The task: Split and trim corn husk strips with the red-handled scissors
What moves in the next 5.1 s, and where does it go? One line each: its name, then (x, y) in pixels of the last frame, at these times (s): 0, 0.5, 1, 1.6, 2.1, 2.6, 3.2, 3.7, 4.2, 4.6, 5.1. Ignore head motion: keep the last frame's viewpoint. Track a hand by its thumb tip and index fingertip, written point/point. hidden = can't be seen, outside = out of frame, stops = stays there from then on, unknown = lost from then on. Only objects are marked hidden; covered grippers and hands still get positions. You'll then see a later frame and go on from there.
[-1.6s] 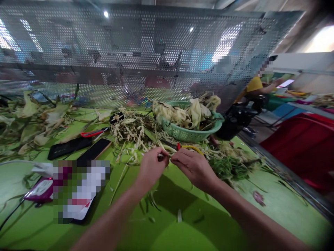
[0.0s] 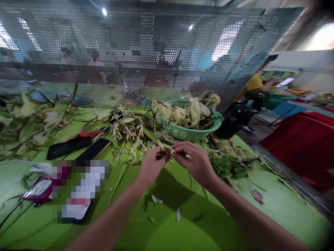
pale corn husk strips: (170, 151) (173, 161) (166, 156) (171, 152) (170, 154) (171, 155) (168, 154) (167, 156) (167, 159) (168, 160) (169, 157)
left hand: (170, 157)/(171, 156) (170, 168)/(174, 170) (161, 154)/(164, 157) (166, 149)/(168, 149) (165, 155)/(163, 150) (167, 152)/(165, 156) (166, 152)/(166, 156) (166, 155)/(165, 156) (167, 159)/(167, 158) (169, 160)/(168, 160) (170, 157)/(167, 156)
right hand: (175, 154)/(174, 156) (174, 156)/(176, 158) (170, 154)/(172, 152) (177, 150)/(176, 149) (177, 152)/(177, 151) (175, 155)/(175, 153) (173, 154)/(174, 149) (177, 159)/(170, 158) (173, 156)/(172, 158) (172, 157)/(169, 158) (175, 154)/(174, 154)

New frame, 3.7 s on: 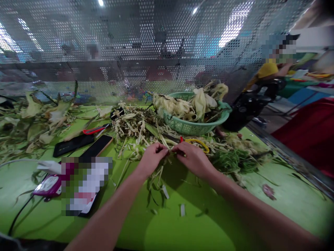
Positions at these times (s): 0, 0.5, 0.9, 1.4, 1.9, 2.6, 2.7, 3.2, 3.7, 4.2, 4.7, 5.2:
left hand: (168, 150)/(168, 151) (170, 154)/(170, 153) (172, 156)/(171, 156) (173, 153)/(170, 151) (175, 155)/(171, 153) (170, 155)/(168, 152) (169, 156)/(168, 151) (167, 153)/(171, 150) (168, 151)/(172, 150) (168, 151)/(171, 150) (165, 148)/(164, 148) (166, 149)/(165, 149)
right hand: (181, 154)/(173, 153) (176, 151)/(175, 154) (175, 152)/(172, 153) (178, 149)/(177, 149) (177, 151)/(175, 152) (177, 151)/(171, 150) (175, 152)/(170, 148) (174, 153)/(173, 152) (176, 151)/(172, 150) (178, 151)/(175, 152) (181, 151)/(181, 153) (182, 147)/(184, 147)

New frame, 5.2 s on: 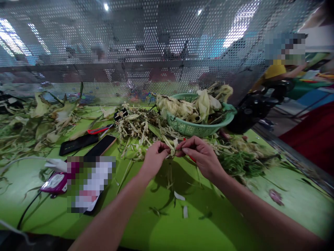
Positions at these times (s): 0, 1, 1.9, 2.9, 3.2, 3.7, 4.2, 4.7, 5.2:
left hand: (169, 150)/(168, 151) (173, 147)/(169, 148) (172, 150)/(168, 148) (175, 156)/(174, 153) (177, 157)/(175, 154) (175, 153)/(171, 151) (173, 155)/(171, 151) (170, 153)/(175, 150) (172, 151)/(176, 150)
right hand: (185, 148)/(187, 148) (181, 150)/(184, 148) (178, 153)/(181, 154) (181, 150)/(176, 148) (180, 152)/(175, 152) (181, 154)/(179, 156) (179, 154)/(177, 154) (180, 154)/(179, 155) (180, 152)/(176, 150)

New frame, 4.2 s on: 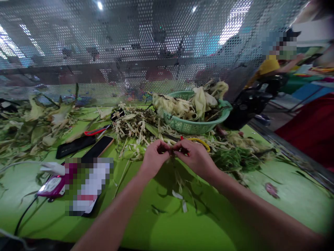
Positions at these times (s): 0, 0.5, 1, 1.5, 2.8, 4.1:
pale corn husk strips: (172, 153) (171, 152) (172, 151) (172, 152) (170, 145) (172, 146)
left hand: (170, 153)/(168, 149) (167, 151)/(172, 148) (169, 150)/(173, 148) (168, 151)/(173, 149) (164, 144)/(163, 144) (175, 150)/(172, 148)
right hand: (176, 152)/(174, 152) (177, 152)/(176, 153) (177, 150)/(173, 149) (178, 149)/(176, 147) (180, 144)/(180, 146) (176, 147)/(178, 149)

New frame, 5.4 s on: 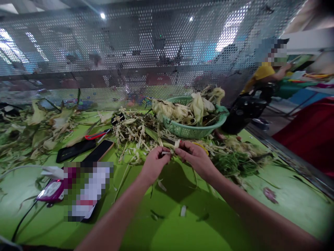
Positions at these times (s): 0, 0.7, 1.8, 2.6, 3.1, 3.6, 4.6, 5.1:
pale corn husk strips: (173, 150) (170, 148) (152, 140) (160, 152) (158, 148) (159, 151) (159, 146) (172, 152)
red-handled scissors: (182, 144) (182, 144) (190, 141) (185, 152) (186, 152) (182, 157) (190, 150) (197, 146)
left hand: (172, 155)/(171, 154) (169, 152)/(167, 153) (150, 139)/(150, 142) (162, 149)/(162, 149) (158, 148)/(158, 148) (160, 150)/(160, 149) (152, 142)/(161, 142) (175, 158)/(173, 143)
right hand: (176, 149)/(178, 154) (180, 146)/(178, 145) (190, 156)/(186, 139) (186, 159)/(185, 149) (185, 163)/(184, 150) (185, 166)/(182, 160) (188, 162)/(184, 154) (188, 154)/(189, 145)

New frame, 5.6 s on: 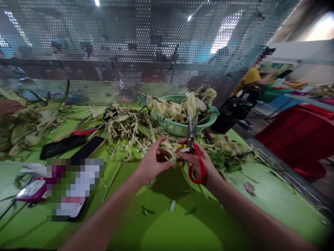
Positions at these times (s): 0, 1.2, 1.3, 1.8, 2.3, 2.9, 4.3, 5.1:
pale corn husk strips: (174, 155) (155, 143) (156, 143) (158, 147) (157, 147) (171, 159) (151, 141) (151, 141)
red-handled scissors: (193, 145) (184, 149) (180, 150) (180, 152) (182, 151) (184, 149) (181, 149) (178, 153)
left hand: (175, 163)/(166, 139) (156, 142)/(155, 139) (158, 143)/(156, 140) (165, 148)/(162, 145) (162, 148)/(161, 145) (170, 166)/(171, 148) (148, 135)/(151, 136) (149, 137)/(154, 140)
right hand: (179, 153)/(181, 144) (181, 158)/(177, 149) (179, 161)/(175, 152) (178, 161)/(175, 156) (176, 160)/(178, 161) (177, 162)/(176, 152) (179, 160)/(176, 152) (177, 166)/(175, 162)

